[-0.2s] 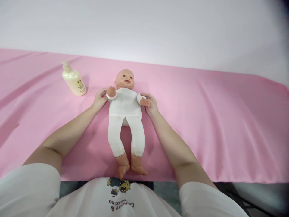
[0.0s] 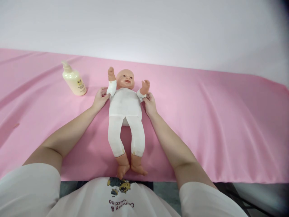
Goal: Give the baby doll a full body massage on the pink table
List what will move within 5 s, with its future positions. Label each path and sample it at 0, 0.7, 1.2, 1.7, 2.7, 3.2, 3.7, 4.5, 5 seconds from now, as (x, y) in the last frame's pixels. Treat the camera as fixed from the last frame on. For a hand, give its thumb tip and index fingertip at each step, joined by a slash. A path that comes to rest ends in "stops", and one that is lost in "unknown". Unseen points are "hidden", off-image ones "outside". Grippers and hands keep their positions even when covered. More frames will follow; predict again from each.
left hand: (111, 95)/(108, 89) (112, 95)/(109, 84) (110, 97)/(108, 96) (110, 95)/(107, 91) (110, 99)/(107, 93) unknown
right hand: (141, 95)/(142, 92) (140, 97)/(141, 91) (141, 99)/(145, 100) (144, 95)/(146, 93) (141, 99)/(143, 95) (141, 96)/(143, 94) (142, 94)/(141, 94) (140, 97)/(142, 97) (141, 94)/(141, 94)

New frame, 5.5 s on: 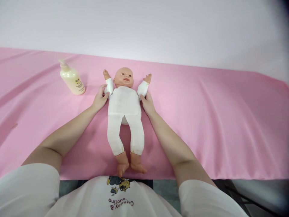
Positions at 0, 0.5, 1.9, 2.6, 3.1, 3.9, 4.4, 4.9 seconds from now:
left hand: (109, 94)/(107, 86) (111, 97)/(109, 90) (109, 92)/(108, 95) (112, 93)/(111, 88) (110, 93)/(109, 86) (110, 96)/(108, 87) (110, 96)/(109, 91) (109, 93)/(110, 87)

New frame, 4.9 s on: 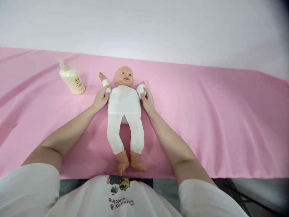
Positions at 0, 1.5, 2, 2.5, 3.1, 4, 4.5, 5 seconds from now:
left hand: (109, 93)/(110, 86) (112, 93)/(110, 83) (110, 94)/(110, 85) (109, 94)/(109, 87) (108, 96)/(106, 89) (110, 93)/(104, 81) (110, 93)/(108, 85) (109, 94)/(109, 87)

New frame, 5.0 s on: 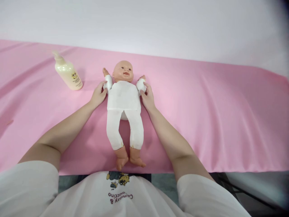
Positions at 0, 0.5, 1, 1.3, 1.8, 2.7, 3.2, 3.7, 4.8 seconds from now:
right hand: (139, 89)/(142, 83) (139, 89)/(142, 83) (138, 89)/(142, 83) (139, 90)/(144, 81) (142, 89)/(144, 88) (141, 88)/(142, 82) (140, 88)/(142, 83) (139, 89)/(142, 83) (141, 91)/(143, 90)

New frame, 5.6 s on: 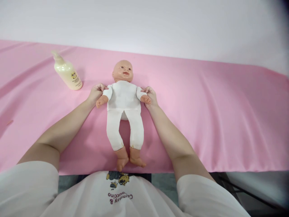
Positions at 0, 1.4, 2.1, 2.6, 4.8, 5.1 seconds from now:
left hand: (107, 91)/(101, 91) (107, 89)/(103, 82) (107, 88)/(107, 83) (107, 88)/(107, 86) (109, 90)/(107, 84) (107, 86)/(104, 84)
right hand: (142, 91)/(146, 93) (141, 87)/(143, 83) (140, 87)/(141, 84) (140, 87)/(141, 84) unknown

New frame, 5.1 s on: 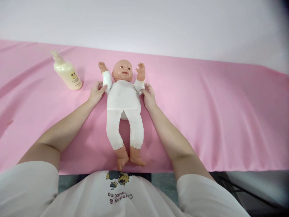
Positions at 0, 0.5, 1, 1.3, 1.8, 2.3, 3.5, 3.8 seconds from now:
left hand: (107, 85)/(104, 84) (108, 87)/(104, 80) (106, 88)/(105, 82) (107, 88)/(106, 83) (108, 91)/(103, 84) (110, 90)/(103, 90) (107, 85)/(105, 80) (107, 86)/(109, 82)
right hand: (140, 88)/(142, 86) (139, 88)/(143, 81) (139, 88)/(141, 83) (138, 88)/(141, 83) (139, 91)/(143, 84) (140, 91)/(143, 90) (140, 86)/(140, 80) (139, 87)/(139, 81)

